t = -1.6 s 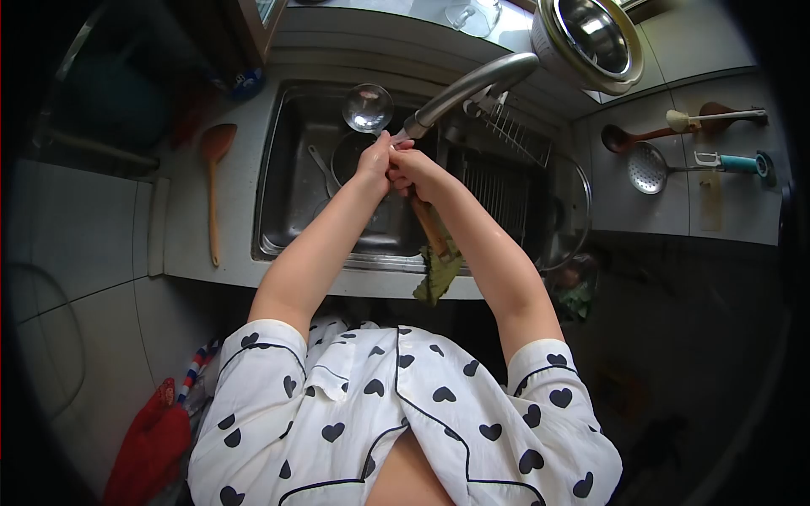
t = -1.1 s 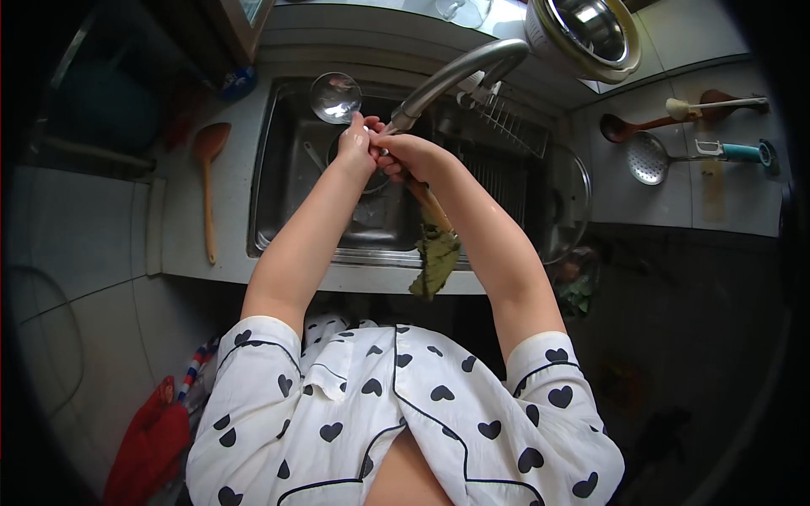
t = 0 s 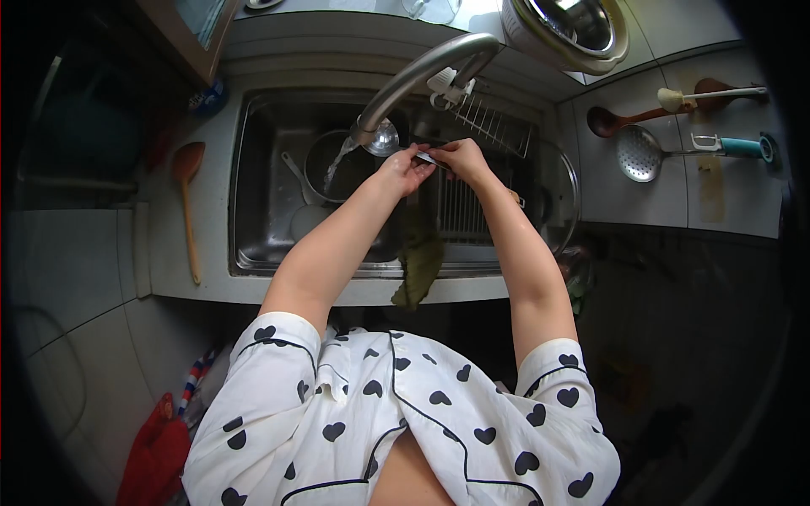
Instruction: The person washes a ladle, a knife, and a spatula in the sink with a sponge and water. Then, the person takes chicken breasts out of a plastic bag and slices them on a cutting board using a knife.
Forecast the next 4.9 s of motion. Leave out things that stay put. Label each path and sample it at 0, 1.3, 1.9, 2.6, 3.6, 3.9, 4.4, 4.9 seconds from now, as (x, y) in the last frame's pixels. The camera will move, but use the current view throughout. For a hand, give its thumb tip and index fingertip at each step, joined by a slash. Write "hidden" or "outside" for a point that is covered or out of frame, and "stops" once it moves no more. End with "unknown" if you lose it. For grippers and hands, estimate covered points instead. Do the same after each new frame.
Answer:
steel ladle with wooden handle: (430, 159) (354, 184) (372, 184) (374, 207) (470, 254) (574, 343) (602, 420) (611, 421)
left hand: (414, 143)/(426, 147) (336, 170)/(349, 176) (333, 185)/(346, 184) (366, 211)/(380, 197) (471, 275)/(473, 270) (581, 364)/(584, 359) (607, 432)/(604, 428) (619, 432)/(611, 432)
right hand: (432, 153)/(435, 157) (354, 194)/(353, 203) (372, 233)/(381, 218) (372, 229)/(365, 212) (491, 294)/(479, 288) (592, 383)/(592, 372) (615, 439)/(611, 437) (629, 432)/(624, 430)

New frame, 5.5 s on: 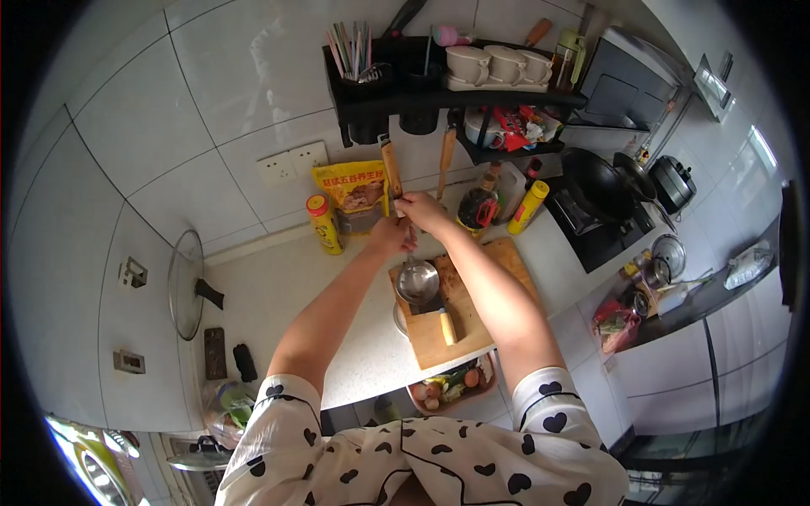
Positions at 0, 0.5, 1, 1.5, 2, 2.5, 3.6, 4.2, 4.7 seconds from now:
steel ladle with wooden handle: (404, 221) (392, 199) (392, 199) hidden hidden hidden hidden hidden hidden
left hand: (409, 217)/(411, 233) (394, 245)/(400, 237) (266, 418)/(271, 402) outside outside outside outside outside outside
right hand: (396, 203)/(398, 209) (407, 239)/(398, 238) (275, 411)/(268, 400) outside outside outside outside outside outside

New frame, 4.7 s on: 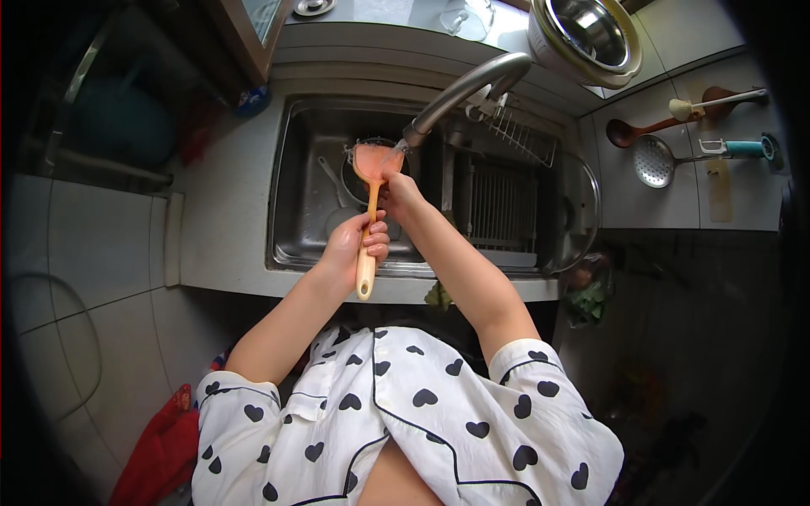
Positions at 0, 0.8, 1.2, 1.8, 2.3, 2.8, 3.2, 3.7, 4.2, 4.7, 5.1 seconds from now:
orange silicone spatula: (372, 213) (344, 207) (346, 220) (335, 212) (365, 201) (374, 196) (376, 192) (366, 201) (353, 202) (373, 175) (404, 155)
left hand: (372, 213)/(382, 215) (332, 239)/(329, 214) (333, 263)/(330, 235) (310, 257)/(311, 229) (364, 216)/(370, 215) (361, 211)/(378, 217) (369, 211)/(377, 230) (356, 224)/(366, 237) (337, 249)/(331, 217) (358, 198)/(351, 193) (385, 173)/(384, 170)
right hand: (382, 167)/(374, 172) (389, 158)/(405, 153) (370, 149)/(379, 152) (372, 150)/(386, 150) (380, 144)/(391, 145) (390, 152)/(383, 148) (391, 143)/(376, 147) (379, 162)/(373, 164) (372, 156)/(370, 160) (398, 148)/(390, 139) (459, 148)/(444, 154)

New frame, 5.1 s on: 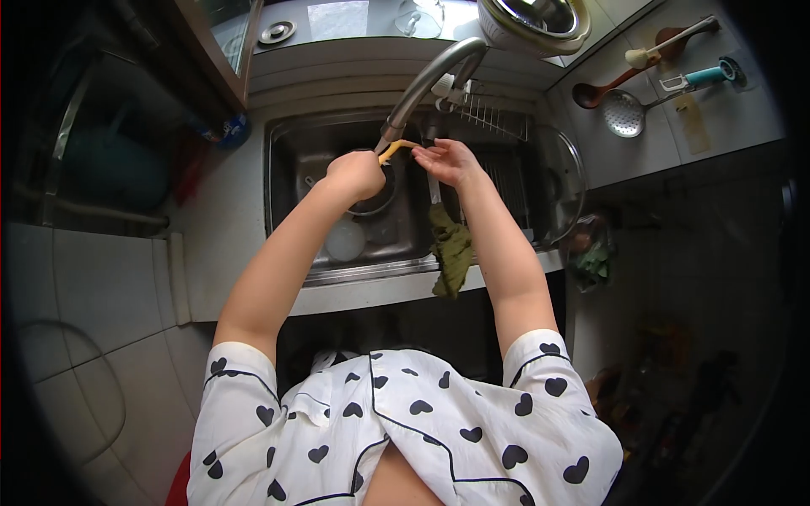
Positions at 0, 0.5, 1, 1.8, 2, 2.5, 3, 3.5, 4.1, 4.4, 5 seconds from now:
orange silicone spatula: (386, 154) (388, 153) (385, 157) (367, 188) (363, 204) (360, 217) (357, 221) (406, 224) (640, 417) (648, 425) (668, 392)
left hand: (371, 173)/(370, 172) (375, 170)/(374, 169) (372, 177)/(370, 179) (354, 222)/(352, 216) (354, 227)/(352, 221) (371, 231)/(360, 219) (381, 251)/(367, 233) (447, 266)/(454, 245) (644, 437)/(651, 429) (654, 442)/(657, 434) (686, 399)/(685, 393)
right hand: (436, 140)/(424, 149) (464, 130)/(453, 133) (405, 152)/(400, 140) (352, 209)/(351, 202) (351, 223)/(356, 212) (355, 215)/(358, 212) (353, 227)/(358, 222) (414, 230)/(412, 224) (640, 416)/(642, 414) (650, 426)/(651, 422) (678, 394)/(677, 391)

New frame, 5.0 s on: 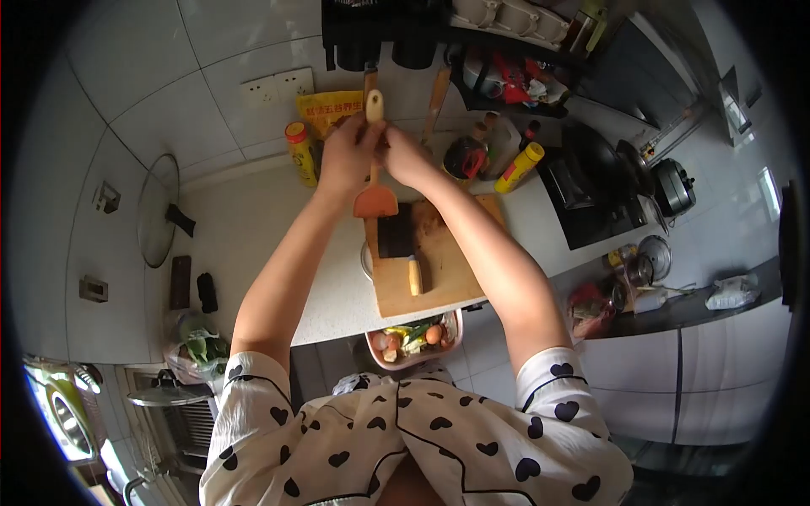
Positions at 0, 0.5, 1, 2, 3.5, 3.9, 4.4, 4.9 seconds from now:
orange silicone spatula: (375, 162) (359, 143) (359, 149) (350, 127) hidden hidden hidden hidden
left hand: (381, 124)/(374, 120) (349, 82)/(348, 95) (349, 82)/(348, 97) (411, 225)/(409, 213) (658, 282)/(657, 281) (655, 290)/(653, 289) (631, 298)/(629, 297) (610, 313)/(612, 309)
right hand: (374, 141)/(373, 139) (342, 103)/(344, 112) (339, 114)/(339, 110) (412, 229)/(407, 221) (658, 286)/(659, 282) (653, 293)/(654, 289) (630, 299)/(631, 297) (605, 321)/(606, 319)

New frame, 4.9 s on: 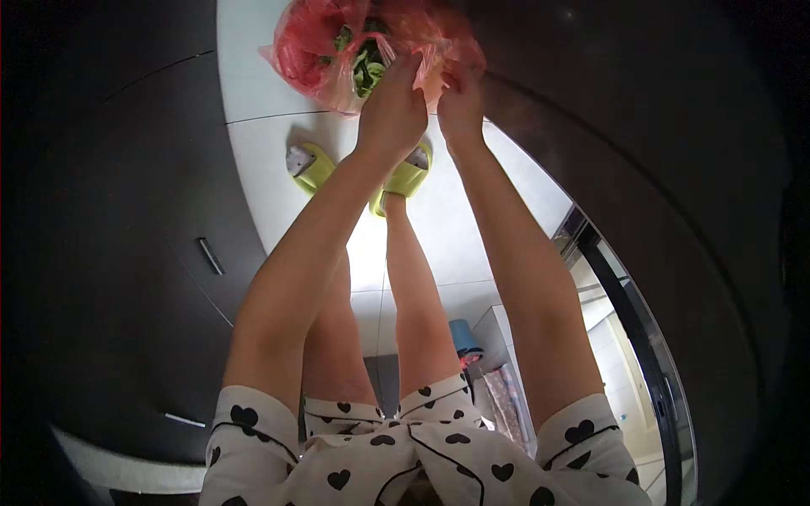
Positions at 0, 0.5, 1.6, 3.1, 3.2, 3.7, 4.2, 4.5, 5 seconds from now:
left hand: (420, 88)/(418, 50) (418, 104)/(432, 91) (436, 106)/(450, 102) (418, 119)/(428, 106) (417, 118)/(427, 107) (404, 97)/(408, 88) (421, 74)/(421, 58) (444, 66)/(426, 42) (419, 83)/(427, 65)
right hand: (446, 85)/(443, 62) (439, 49)/(438, 45) outside (450, 32)/(448, 25) (462, 43)/(461, 39) (457, 76)/(468, 55) (448, 71)/(456, 51) (426, 95)/(420, 94) (449, 64)/(439, 64)

